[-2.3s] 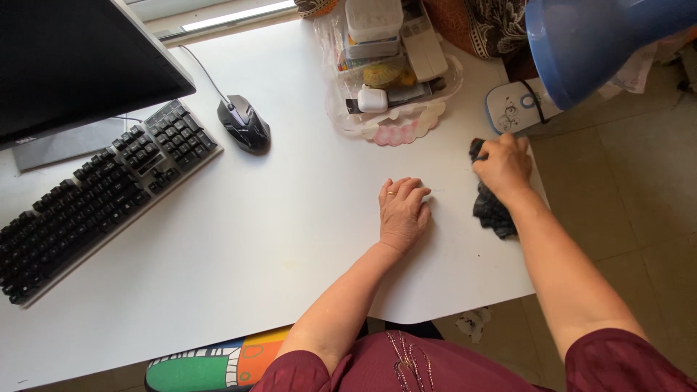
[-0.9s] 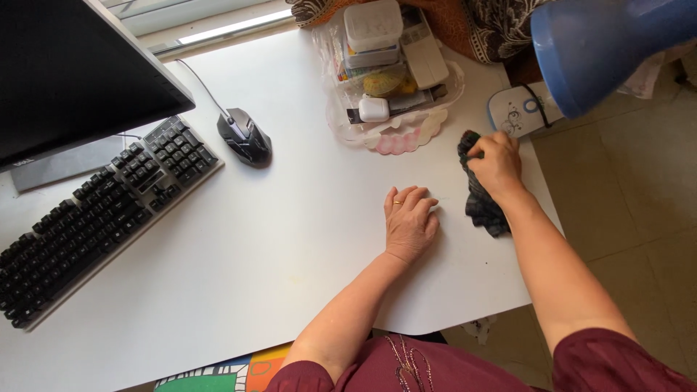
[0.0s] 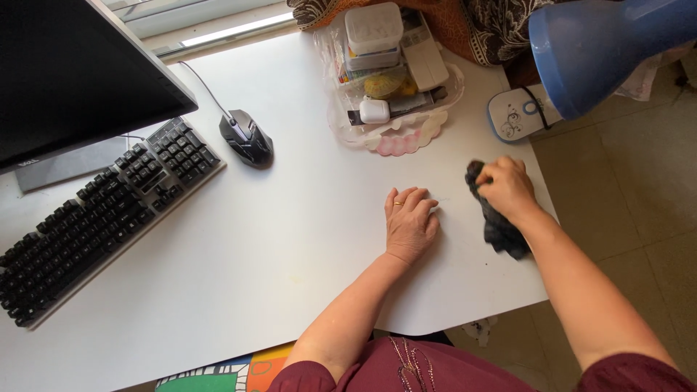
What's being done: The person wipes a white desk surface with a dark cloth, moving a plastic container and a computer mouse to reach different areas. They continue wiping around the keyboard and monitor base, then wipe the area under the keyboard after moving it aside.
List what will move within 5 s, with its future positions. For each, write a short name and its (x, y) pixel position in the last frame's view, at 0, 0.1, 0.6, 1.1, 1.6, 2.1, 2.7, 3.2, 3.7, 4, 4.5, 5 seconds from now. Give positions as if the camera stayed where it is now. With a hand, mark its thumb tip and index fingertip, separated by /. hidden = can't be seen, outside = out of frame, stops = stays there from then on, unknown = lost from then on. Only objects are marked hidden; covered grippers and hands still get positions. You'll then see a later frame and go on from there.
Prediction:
dark cloth: (495, 218) (490, 196) (455, 227) (467, 224) (455, 233) (468, 225) (562, 240) (437, 269) (418, 278) (460, 272) (465, 270) (457, 269)
left hand: (433, 216)/(435, 206) (432, 216)/(433, 206) (411, 203)/(405, 179) (400, 204)/(395, 182) (399, 206)/(394, 181) (399, 206)/(393, 181) (399, 206)/(395, 182) (403, 203)/(396, 179) (402, 203)/(402, 186) (419, 276)/(428, 251) (434, 314)/(452, 279) (417, 318)/(438, 281)
right hand: (483, 189)/(482, 183) (478, 166)/(478, 160) (452, 193)/(450, 191) (469, 187)/(472, 184) (460, 195)/(460, 193) (482, 189)/(483, 184) (585, 207)/(584, 202) (443, 281)/(433, 266) (421, 304)/(411, 288) (467, 254)/(461, 234) (465, 262)/(458, 244) (462, 275)/(450, 261)

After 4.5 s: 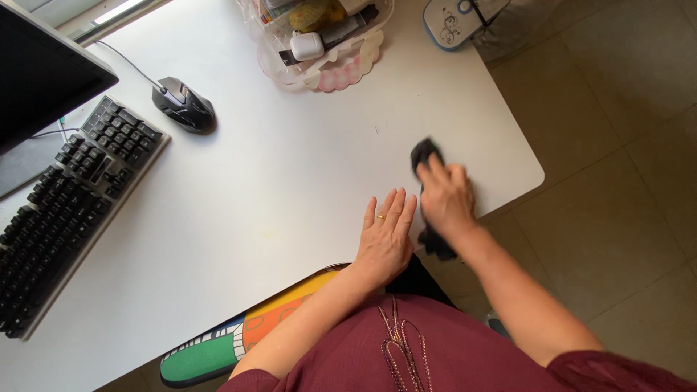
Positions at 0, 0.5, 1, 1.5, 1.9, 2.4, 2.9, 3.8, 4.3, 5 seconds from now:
dark cloth: (429, 191) (422, 192) (425, 185) (425, 201) (431, 199) (424, 197) (513, 178) (475, 169) stops
left hand: (405, 239)/(414, 198) (390, 247)/(400, 204) (386, 246)/(394, 204) (385, 241)/(383, 203) (387, 239)/(385, 204) (414, 248)/(417, 211) (422, 248)/(423, 207) (463, 225)/(451, 192) stops
right hand: (428, 184)/(417, 167) (427, 197)/(413, 185) (435, 191)/(419, 182) (430, 213)/(418, 201) (436, 200)/(423, 185) (433, 210)/(423, 200) (530, 143)/(519, 131) (481, 167)/(463, 148) (482, 165)/(463, 145) (488, 169)/(470, 150)

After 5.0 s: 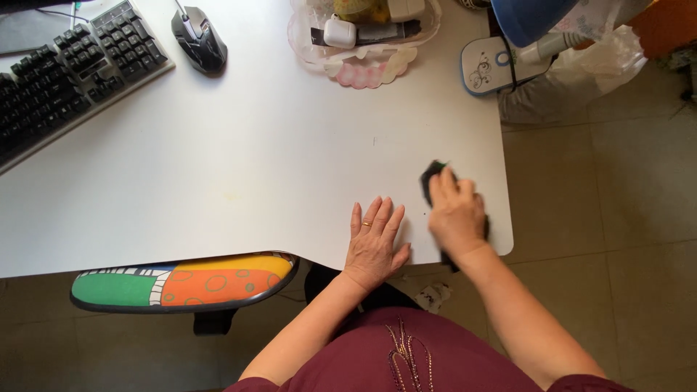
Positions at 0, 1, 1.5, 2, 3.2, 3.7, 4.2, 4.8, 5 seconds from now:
dark cloth: (436, 196) (444, 171) (447, 202) (457, 163) (454, 164) (456, 166) (452, 157) (397, 189) (445, 147)
right hand: (444, 202)/(433, 179) (447, 147)/(431, 128) (426, 168)/(433, 158) (430, 126)/(438, 122) (434, 124)/(439, 121) (437, 126)/(442, 124) (433, 110)/(439, 113) (379, 150)/(386, 150) (440, 93)/(446, 96)

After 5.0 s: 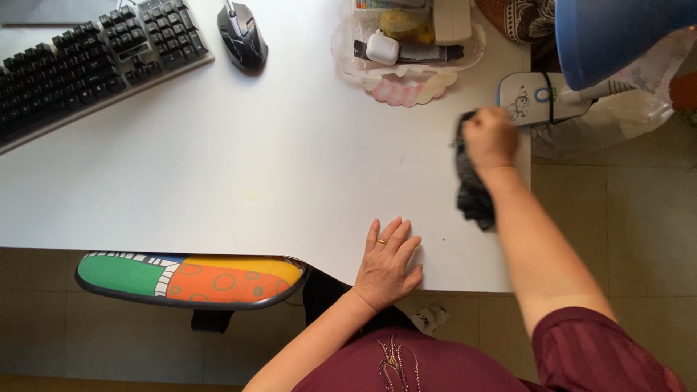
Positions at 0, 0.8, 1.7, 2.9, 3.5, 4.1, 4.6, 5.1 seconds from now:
dark cloth: (469, 180) (476, 197) (513, 150) (514, 181) (519, 196) (498, 178) (449, 170) (439, 207)
right hand: (472, 126)/(478, 130) (480, 151)/(490, 141) (529, 104)/(536, 91) (530, 145)/(532, 129) (543, 155)/(539, 134) (516, 159)/(514, 139) (451, 132)/(446, 123) (434, 172)/(423, 158)

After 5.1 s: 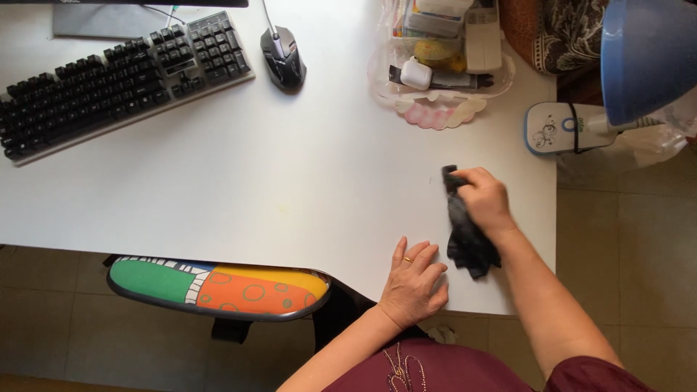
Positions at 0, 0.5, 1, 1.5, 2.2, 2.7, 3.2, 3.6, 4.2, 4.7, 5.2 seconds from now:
dark cloth: (465, 226) (457, 198) (536, 186) (439, 206) (439, 214) (437, 210) (474, 228) (436, 208) (434, 215) (454, 258) (434, 194)
left hand: (443, 283)/(442, 270) (443, 283)/(443, 269) (442, 284)/(441, 271) (444, 286)/(442, 268) (444, 284)/(442, 267) (445, 284)/(442, 268) (443, 281)/(441, 266) (441, 281)/(439, 270) (443, 284)/(441, 272) (446, 290)/(439, 282) (441, 299)/(436, 291)
right hand: (462, 192)/(451, 177) (448, 227)/(459, 190) (592, 173)/(592, 176) (432, 196)/(434, 187) (436, 181)/(440, 177) (432, 182)/(439, 179) (480, 192)/(488, 190) (437, 174)/(443, 171) (436, 183)/(441, 183) (445, 233)/(453, 229) (450, 161)/(457, 156)

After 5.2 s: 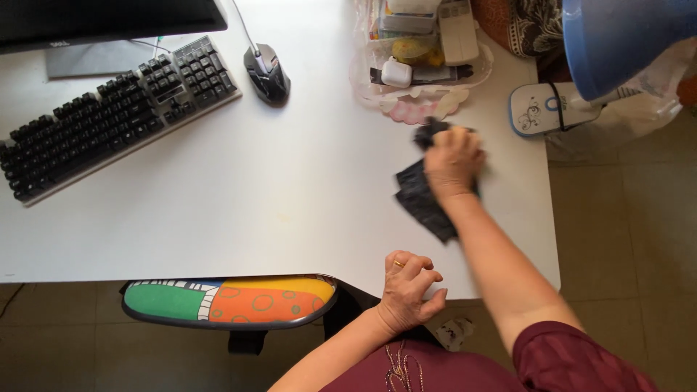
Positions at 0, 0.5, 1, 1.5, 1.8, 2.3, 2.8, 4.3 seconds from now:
dark cloth: (427, 185) (550, 243) (474, 156) (516, 226) (430, 210) (421, 210) (429, 218) (472, 267)
left hand: (442, 288)/(436, 281) (404, 278)/(403, 272) (411, 257)/(413, 251) (423, 260)/(426, 254) (411, 252)/(411, 245) (396, 240)/(397, 234) (393, 242)/(395, 238) (404, 242)/(409, 240)
right hand: (438, 151)/(444, 145) (582, 211)/(592, 206) (463, 139)/(468, 128) (527, 189)/(538, 183) (428, 211)/(429, 187) (412, 193)/(410, 174) (430, 184)/(429, 166) (476, 235)/(484, 234)

